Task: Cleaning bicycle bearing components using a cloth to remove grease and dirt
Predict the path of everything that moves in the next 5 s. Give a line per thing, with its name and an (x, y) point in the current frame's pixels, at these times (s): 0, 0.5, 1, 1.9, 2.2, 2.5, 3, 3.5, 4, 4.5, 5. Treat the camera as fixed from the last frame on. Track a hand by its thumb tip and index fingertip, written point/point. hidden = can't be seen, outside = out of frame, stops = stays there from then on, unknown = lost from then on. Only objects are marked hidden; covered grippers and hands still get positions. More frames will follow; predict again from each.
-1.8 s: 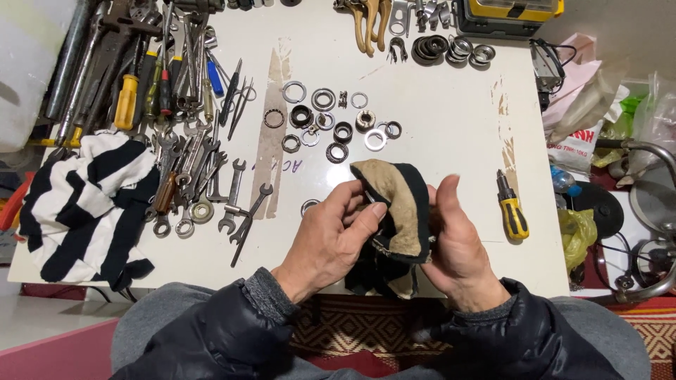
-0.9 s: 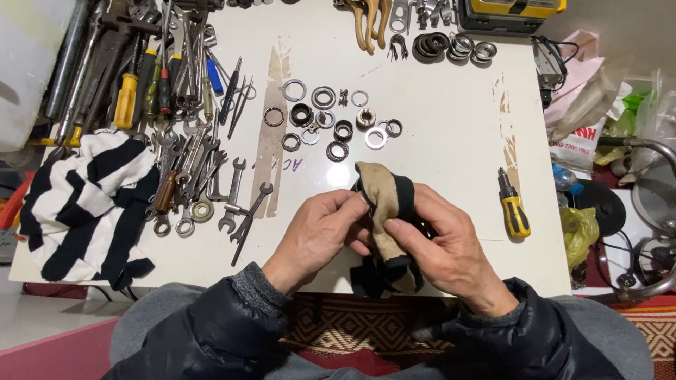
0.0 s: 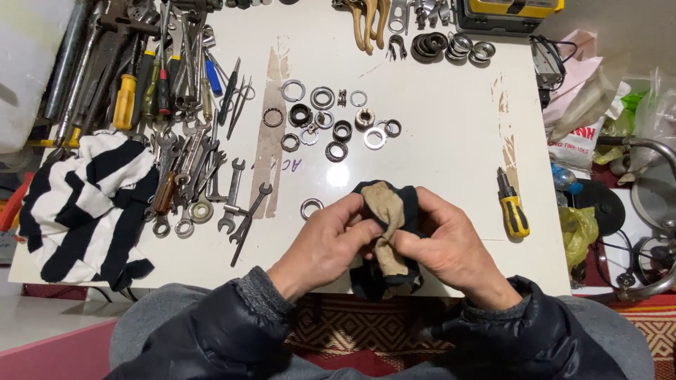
black and tan striped cloth: (387, 234) (383, 234) (385, 234) (383, 234) (392, 235) (385, 229) (398, 238) (388, 233) (404, 223) (400, 227) (412, 230)
shiny steel bearing cup: hidden hidden hidden hidden (387, 215) (389, 218) (393, 221) (386, 211) (379, 200) (384, 198) (400, 210)
left hand: (383, 217)/(382, 221) (381, 222)/(375, 235) (386, 223)/(378, 227) (380, 219)/(383, 228) (386, 221)/(393, 225) (379, 223)/(385, 232) (392, 226)/(400, 229) (388, 223)/(390, 236) (372, 194)/(387, 203) (372, 196)/(385, 198) (400, 226)/(411, 220)
right hand: (386, 236)/(389, 216) (384, 244)/(386, 217) (385, 245)/(391, 216) (380, 234)/(389, 210) (397, 235)/(399, 211) (389, 239)/(395, 222) (405, 237)/(399, 212) (393, 239)/(400, 221) (416, 200)/(408, 181) (407, 201)/(396, 185) (416, 211)/(414, 196)

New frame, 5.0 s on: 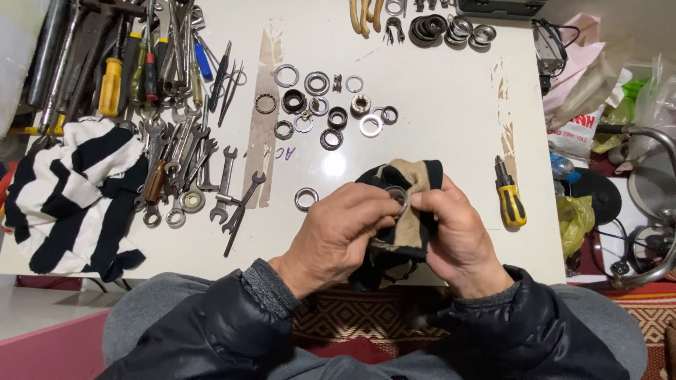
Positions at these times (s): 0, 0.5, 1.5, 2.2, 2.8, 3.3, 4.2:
black and tan striped cloth: (408, 216) (406, 215) (395, 214) (390, 228) (384, 222) (391, 232) (391, 231)
shiny steel bearing cup: (395, 196) (393, 199) (378, 189) (387, 204) (380, 215) (389, 212) (391, 204)
left hand: (395, 212)/(406, 206) (391, 214)/(404, 202) (385, 193)/(376, 178) (388, 205)/(386, 195) (377, 209)/(375, 222) (391, 218)/(383, 201) (397, 213)/(389, 189)
right hand: (412, 197)/(410, 182) (403, 188)/(403, 173) (389, 200)/(385, 181) (398, 201)/(392, 196) (391, 207)/(382, 207) (396, 206)/(382, 200) (396, 199)/(386, 189)

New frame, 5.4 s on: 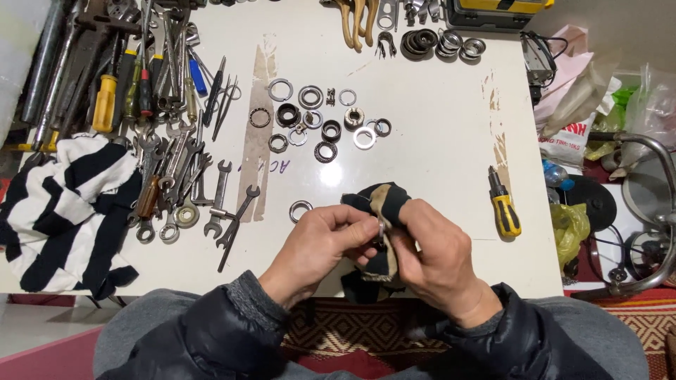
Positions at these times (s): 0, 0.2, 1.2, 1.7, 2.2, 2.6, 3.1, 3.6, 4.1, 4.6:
shiny steel bearing cup: (380, 228) (379, 227) (376, 219) (379, 228) (382, 223) (378, 221) (367, 204) (371, 206) (365, 208) (373, 211)
left hand: (378, 222)/(377, 225) (377, 221)/(375, 227) (381, 227)/(373, 210) (378, 217)/(379, 227) (392, 233)/(379, 211) (386, 227)/(374, 215) (355, 188)/(368, 204) (377, 218)/(365, 195) (361, 204)/(362, 205) (371, 207)/(376, 212)
right hand: (384, 217)/(376, 216) (383, 217)/(375, 218) (387, 218)/(384, 214) (382, 217)/(376, 217) (383, 220)/(379, 215) (391, 218)/(384, 214) (390, 215)/(386, 198) (379, 229)/(377, 228) (378, 236)/(374, 235) (382, 225)/(382, 197)

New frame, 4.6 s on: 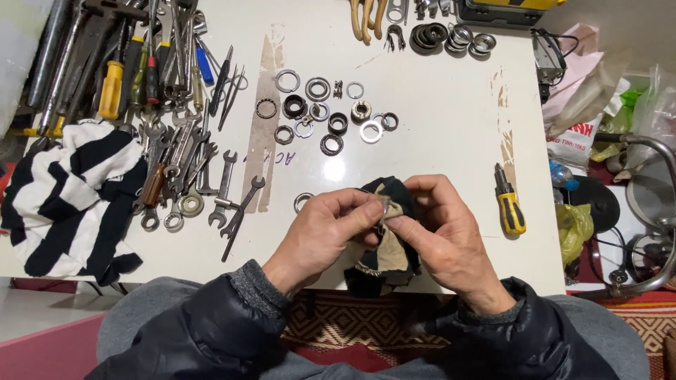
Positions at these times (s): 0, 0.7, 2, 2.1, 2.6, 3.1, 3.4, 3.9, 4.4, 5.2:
black and tan striped cloth: (387, 239) (387, 242) (386, 239) (388, 239) (402, 246) (401, 245) (400, 231) (384, 246) stops
shiny steel bearing cup: (381, 205) (387, 210) (381, 210) (381, 210) (390, 218) (382, 205) (373, 193) (371, 194) (386, 174) (498, 40)
left hand: (379, 201)/(383, 206) (389, 218)/(376, 202) (382, 212)/(384, 204) (383, 213)/(385, 200) (397, 226)/(393, 205) (387, 214)/(379, 194) (377, 196)/(369, 181) (369, 187)/(372, 187) (375, 179)/(390, 188) (394, 202)/(407, 202)
right hand: (390, 219)/(391, 192) (392, 211)/(385, 200) (390, 216)/(386, 196) (395, 212)/(392, 192) (398, 220)/(404, 211) (394, 213)/(399, 190) (405, 194)/(413, 176) (379, 218)/(375, 169) (389, 186)/(383, 153) (481, 52)/(504, 25)

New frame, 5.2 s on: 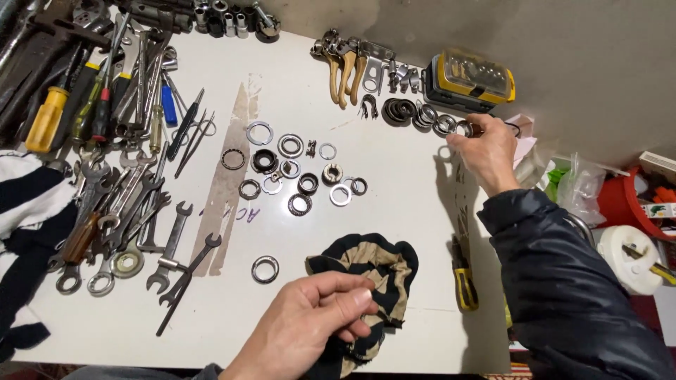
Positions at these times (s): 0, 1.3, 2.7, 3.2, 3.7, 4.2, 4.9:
black and tan striped cloth: (372, 280) (372, 280) (364, 285) (364, 300) (364, 307) (354, 298) (376, 272)
shiny steel bearing cup: (463, 130) (450, 122) stops
steel bearing ring: (265, 269) (265, 269) (265, 269) (263, 262) (267, 268) (273, 279) (288, 287)
left hand: (366, 294)/(377, 289) (381, 301)/(387, 294) (232, 258)/(230, 238) (273, 271)/(251, 261) (274, 278)/(262, 249) (281, 288)/(265, 271) (297, 299)/(277, 274)
right hand: (447, 138)/(468, 117) (444, 139)/(465, 114) (365, 324)/(363, 290) (391, 288)/(390, 278) (367, 331)/(374, 297) (343, 295)/(362, 252) (383, 266)/(379, 247)

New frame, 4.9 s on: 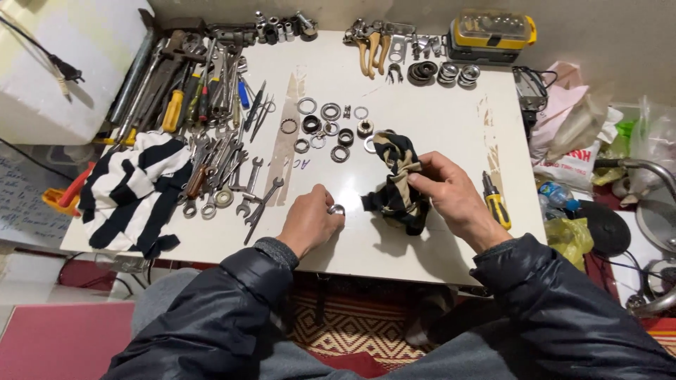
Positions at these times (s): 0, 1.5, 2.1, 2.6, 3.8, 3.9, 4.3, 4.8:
black and tan striped cloth: (399, 182) (398, 199) (386, 184) (396, 189) (384, 193) stops
left hand: (343, 220)/(328, 204) (383, 188)/(390, 175) (372, 183)/(386, 171) (385, 187)/(395, 166) (371, 185)/(387, 164) (375, 188)/(390, 166) (378, 183)/(390, 168) (386, 183)/(395, 165)
right hand: (405, 178)/(403, 166) (406, 161)/(408, 175) (387, 163)/(394, 167) (407, 172)/(417, 180) (393, 161)/(384, 174) (399, 155)/(386, 175) (393, 159)/(392, 178) (395, 159)/(392, 182)

